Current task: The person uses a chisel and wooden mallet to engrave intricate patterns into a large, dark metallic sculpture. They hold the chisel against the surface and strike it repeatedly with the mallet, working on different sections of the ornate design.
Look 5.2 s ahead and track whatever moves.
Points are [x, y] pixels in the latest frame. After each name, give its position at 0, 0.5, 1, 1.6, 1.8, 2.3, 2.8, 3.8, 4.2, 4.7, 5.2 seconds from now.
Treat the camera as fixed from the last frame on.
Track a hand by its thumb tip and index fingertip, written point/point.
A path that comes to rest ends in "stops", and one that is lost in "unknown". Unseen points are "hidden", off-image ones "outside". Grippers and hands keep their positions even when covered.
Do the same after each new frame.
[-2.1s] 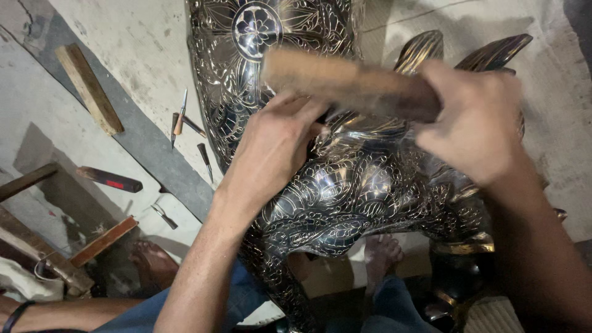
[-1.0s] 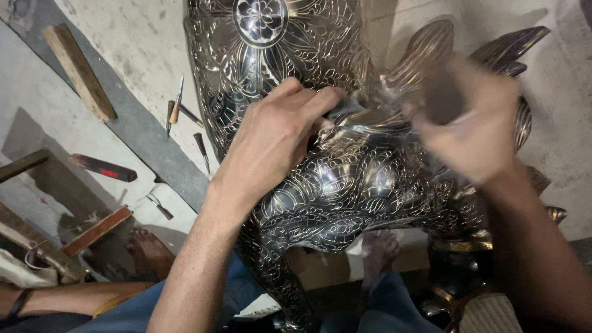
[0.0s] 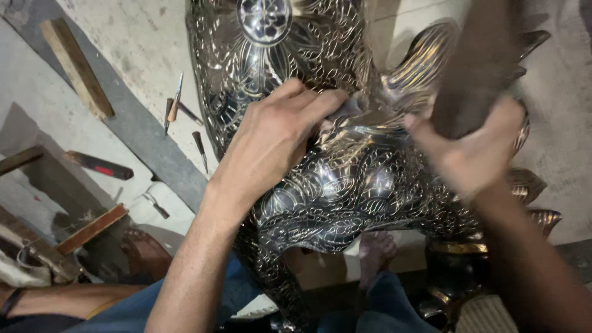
wooden stick mallet: [476, 60] [440, 83] [373, 76] [418, 74] [395, 80] [462, 83] [510, 97] [471, 83] [455, 95] [499, 82] [413, 87]
small metal chisel: [342, 109] [342, 113] [335, 111] [342, 113] [340, 105] [354, 107] [355, 113] [352, 112] stops
left hand: [317, 121]/[338, 98] [324, 123]/[338, 102] [323, 121]/[334, 100] [312, 125]/[334, 102] [328, 121]/[337, 96] [321, 104]/[364, 85] [316, 111]/[361, 91] [323, 112]/[353, 93] [326, 112]/[354, 92] [318, 109]/[355, 90] [312, 100]/[354, 94]
right hand: [420, 116]/[438, 119] [419, 117]/[434, 102] [423, 116]/[436, 110] [424, 128]/[440, 102] [418, 131]/[433, 115] [425, 133]/[462, 110] [429, 142]/[468, 113] [419, 145]/[482, 94] [425, 141]/[478, 92] [427, 143]/[481, 96] [420, 145]/[447, 91]

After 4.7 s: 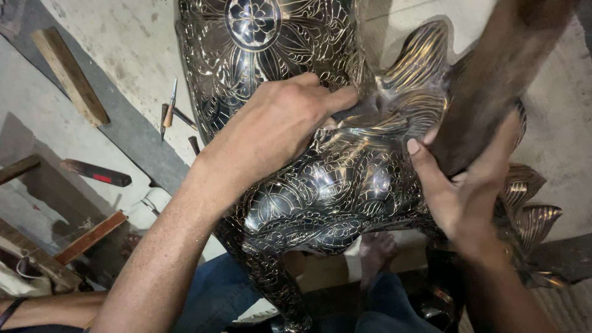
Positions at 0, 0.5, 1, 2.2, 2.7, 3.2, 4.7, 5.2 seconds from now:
wooden stick mallet: [495, 79] [408, 86] [394, 89] [308, 42] [308, 84] [309, 72] [312, 97] [286, 72]
small metal chisel: [348, 113] [345, 115] [344, 115] [310, 109] [305, 122] [308, 120] [301, 129] [304, 125]
left hand: [314, 111]/[350, 91] [307, 102]/[349, 94] [316, 109]/[348, 98] [307, 129]/[307, 103] [301, 132]/[309, 107] [300, 133]/[310, 108] [298, 135]/[304, 118] [298, 135]/[306, 111]
right hand: [425, 142]/[477, 94] [418, 144]/[442, 89] [412, 155]/[445, 106] [444, 105]/[394, 48] [427, 108]/[383, 44] [400, 122]/[365, 47] [412, 111]/[362, 73] [399, 107]/[368, 60]

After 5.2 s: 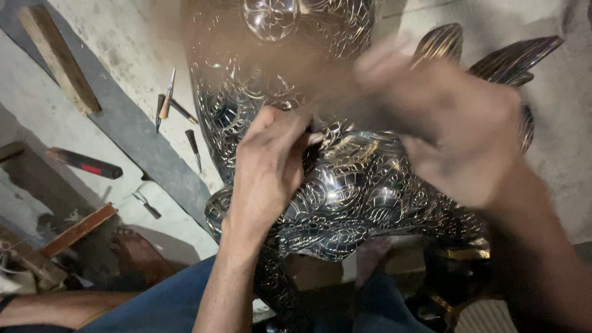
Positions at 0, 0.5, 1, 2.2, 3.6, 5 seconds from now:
wooden stick mallet: [296, 69] [304, 63] [341, 88] [481, 112] hidden outside
small metal chisel: [310, 125] [315, 127] [304, 122] [329, 112] [364, 104] [346, 84]
left hand: [302, 135]/[313, 110] [300, 143]/[316, 118] [291, 135]/[308, 123] [327, 102]/[335, 95] [372, 90]/[378, 64] [345, 100]/[344, 90]
right hand: [410, 111]/[386, 62] [409, 123]/[394, 75] [425, 124]/[400, 73] [435, 131]/[491, 112] outside [527, 79]/[529, 75]

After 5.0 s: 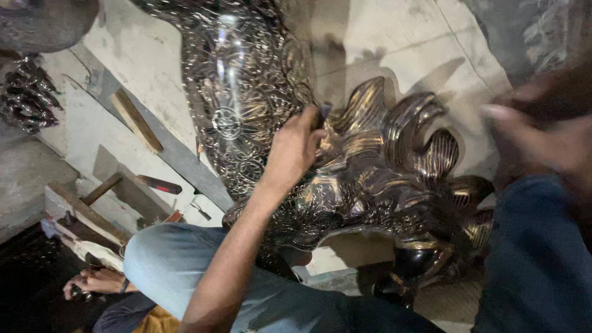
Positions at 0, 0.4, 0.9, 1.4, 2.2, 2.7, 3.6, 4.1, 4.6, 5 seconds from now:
wooden stick mallet: [550, 97] [347, 88] [328, 96] [328, 103] [353, 75] [349, 89] [295, 104] [290, 110] [290, 106] [288, 101]
small metal chisel: [322, 115] [310, 120] [303, 114] [304, 120] [304, 115] [304, 116] [293, 130] stops
left hand: [322, 127]/[321, 119] [313, 129]/[307, 113] [305, 128]/[297, 112] [305, 129]/[298, 111] [301, 129]/[298, 115] [300, 129]/[300, 116] [296, 135]/[291, 121] [294, 135]/[294, 117] [296, 134]/[296, 113] [292, 135]/[293, 120]
right hand: [478, 90]/[489, 82] [377, 138]/[389, 101] [361, 141]/[369, 112] [372, 132]/[377, 98] [389, 140]/[392, 118] [398, 154]/[394, 122] [363, 135]/[357, 108] [354, 125]/[347, 101] [348, 123]/[340, 97] [353, 117]/[346, 95]

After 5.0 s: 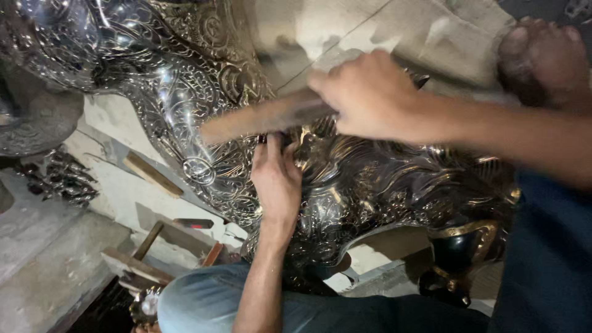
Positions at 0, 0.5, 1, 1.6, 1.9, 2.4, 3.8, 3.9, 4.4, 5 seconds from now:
wooden stick mallet: [271, 116] [259, 62] [267, 124] [274, 78] [270, 81] [270, 101] [267, 148] [253, 116] [258, 129] [260, 126]
small metal chisel: [285, 141] [287, 132] [288, 142] [290, 134] [290, 135] [291, 137] [283, 162] [282, 155] stops
left hand: [286, 148]/[282, 132] [288, 148]/[283, 131] [288, 147]/[283, 123] [290, 149]/[283, 128] [288, 150]/[283, 128] [289, 150]/[286, 131] [291, 159]/[284, 150] [291, 160]/[289, 154] [291, 158]/[289, 153] [289, 161]/[285, 148]
right hand: [343, 108]/[328, 88] [333, 115]/[323, 95] [330, 108]/[328, 92] [335, 117]/[321, 96] [341, 120]/[326, 100] [345, 120]/[333, 99] [333, 108]/[312, 97] [333, 114]/[309, 96] [326, 112]/[312, 96] [336, 112]/[312, 96]

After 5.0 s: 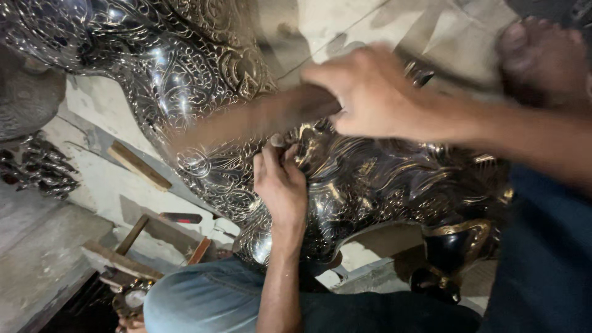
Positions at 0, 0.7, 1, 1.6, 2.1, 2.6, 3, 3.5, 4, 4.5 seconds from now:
wooden stick mallet: [256, 118] [268, 136] [267, 127] [266, 126] [271, 145] [274, 141] [259, 152] [260, 158] [262, 151] [257, 132]
small metal chisel: [278, 147] [281, 154] [283, 150] [272, 154] [275, 167] [275, 164] [272, 175] [275, 177] [274, 171] [276, 160]
left hand: [284, 155]/[280, 142] [286, 157]/[288, 143] [285, 158]/[280, 139] [280, 158]/[275, 148] [280, 161]/[277, 150] [277, 165]/[278, 150] [276, 166]/[275, 162] [278, 164]/[278, 156] [276, 170]/[277, 159] [278, 165]/[280, 156]
right hand: [335, 107]/[311, 89] [337, 111]/[317, 91] [339, 114]/[320, 92] [334, 119]/[318, 97] [335, 118]/[316, 104] [346, 112]/[321, 97] [332, 116]/[319, 106] [321, 122]/[308, 111] [322, 130]/[313, 115] [339, 122]/[316, 108]

